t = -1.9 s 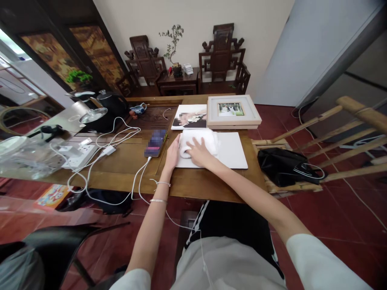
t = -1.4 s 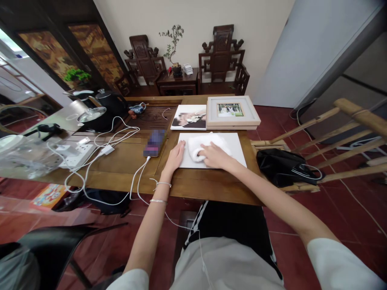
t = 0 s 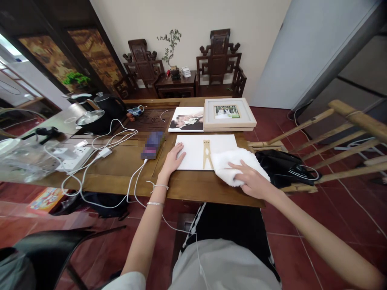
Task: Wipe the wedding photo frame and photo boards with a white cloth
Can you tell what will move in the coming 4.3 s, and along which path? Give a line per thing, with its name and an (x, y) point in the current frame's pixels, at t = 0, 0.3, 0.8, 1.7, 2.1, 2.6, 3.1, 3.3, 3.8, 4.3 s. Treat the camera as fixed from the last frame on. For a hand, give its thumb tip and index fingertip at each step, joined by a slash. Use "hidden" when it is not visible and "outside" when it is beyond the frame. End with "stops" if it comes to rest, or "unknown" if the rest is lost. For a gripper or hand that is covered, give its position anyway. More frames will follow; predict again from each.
white cloth: (239, 167) (233, 143) (237, 158) (232, 144) (239, 169) (230, 138) (239, 170) (232, 156) (219, 142) (219, 160)
right hand: (246, 185)/(232, 185) (234, 151)/(223, 149) (241, 173)/(228, 171) (232, 154)/(221, 150) (245, 187)/(232, 187) (229, 146)/(220, 144) (244, 188)/(230, 188) (235, 170)/(221, 166) (216, 152)/(204, 148) (220, 175)/(207, 172)

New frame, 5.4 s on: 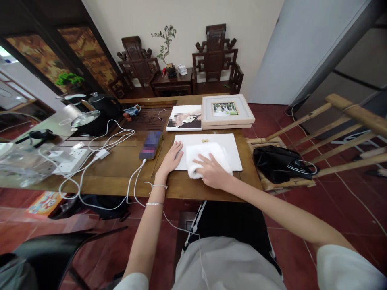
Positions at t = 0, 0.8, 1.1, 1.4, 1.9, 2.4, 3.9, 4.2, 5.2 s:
white cloth: (208, 160) (207, 168) (205, 150) (197, 142) (202, 160) (190, 135) (229, 137) (236, 165) (230, 149)
left hand: (183, 152)/(185, 145) (181, 151)/(184, 144) (182, 151)/(184, 144) (176, 145)/(179, 138) (180, 146)/(182, 140) (182, 151)/(185, 144) stops
right hand: (205, 174)/(194, 174) (199, 182)/(192, 181) (201, 164)/(191, 160) (189, 153)/(182, 150) (203, 172)/(194, 175) (184, 140)/(176, 140) (227, 145)/(217, 142) (239, 183)/(226, 182) (227, 161)/(218, 158)

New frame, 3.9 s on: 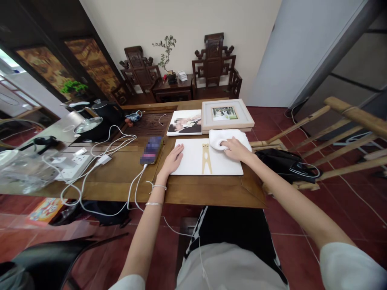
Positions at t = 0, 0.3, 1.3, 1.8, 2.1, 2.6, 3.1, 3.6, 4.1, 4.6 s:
white cloth: (229, 141) (237, 169) (231, 153) (230, 151) (227, 136) (236, 169) (222, 145) (211, 161) (209, 165) (205, 145)
right hand: (228, 149)/(217, 146) (241, 187)/(228, 187) (228, 165)/(219, 162) (225, 160)/(218, 157) (216, 138)/(216, 138) (236, 184)/(226, 182) (208, 147)/(207, 148) (205, 173)/(195, 169) (201, 175)/(192, 170) (193, 154)/(188, 149)

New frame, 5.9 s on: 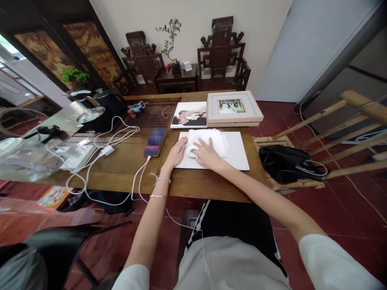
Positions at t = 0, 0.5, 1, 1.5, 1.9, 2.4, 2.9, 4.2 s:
white cloth: (207, 144) (209, 155) (197, 147) (212, 147) (194, 134) (230, 134) (245, 165) (243, 162)
left hand: (185, 145)/(188, 139) (186, 147)/(190, 140) (170, 137)/(178, 131) (187, 146)/(189, 140) stops
right hand: (197, 155)/(190, 152) (204, 165)/(195, 162) (187, 161)/(179, 158) (202, 156)/(196, 154) (178, 134)/(180, 136) (216, 132)/(217, 135) (242, 178)/(235, 180) (236, 171)/(233, 175)

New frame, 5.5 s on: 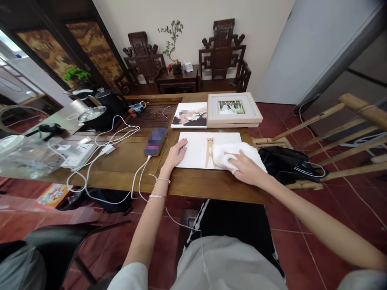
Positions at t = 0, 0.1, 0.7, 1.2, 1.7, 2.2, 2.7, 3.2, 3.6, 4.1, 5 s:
white cloth: (238, 159) (235, 151) (218, 143) (218, 158) (216, 132) (215, 160) (212, 155) (213, 135) (211, 162) (210, 153) (207, 161)
right hand: (231, 167)/(225, 169) (224, 155)/(221, 156) (209, 153)/(201, 150) (211, 170)/(201, 165) (202, 134)/(204, 136) (207, 174)/(197, 171) (204, 167)/(196, 162) (202, 140)/(197, 137) (202, 176)/(193, 172) (201, 163)/(195, 160) (198, 175)/(189, 171)

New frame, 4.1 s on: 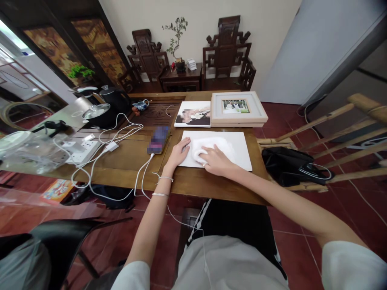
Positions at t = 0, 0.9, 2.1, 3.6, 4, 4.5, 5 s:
white cloth: (213, 151) (211, 160) (202, 164) (244, 139) (250, 166) (241, 134) (245, 150)
left hand: (189, 147)/(193, 140) (189, 147)/(193, 140) (179, 137)/(187, 134) (189, 146)/(192, 143) stops
right hand: (204, 162)/(198, 158) (201, 174)/(192, 169) (199, 180)/(192, 180) (234, 142)/(234, 145) (249, 183)/(246, 187) (231, 136)/(232, 139) (237, 158)/(234, 160)

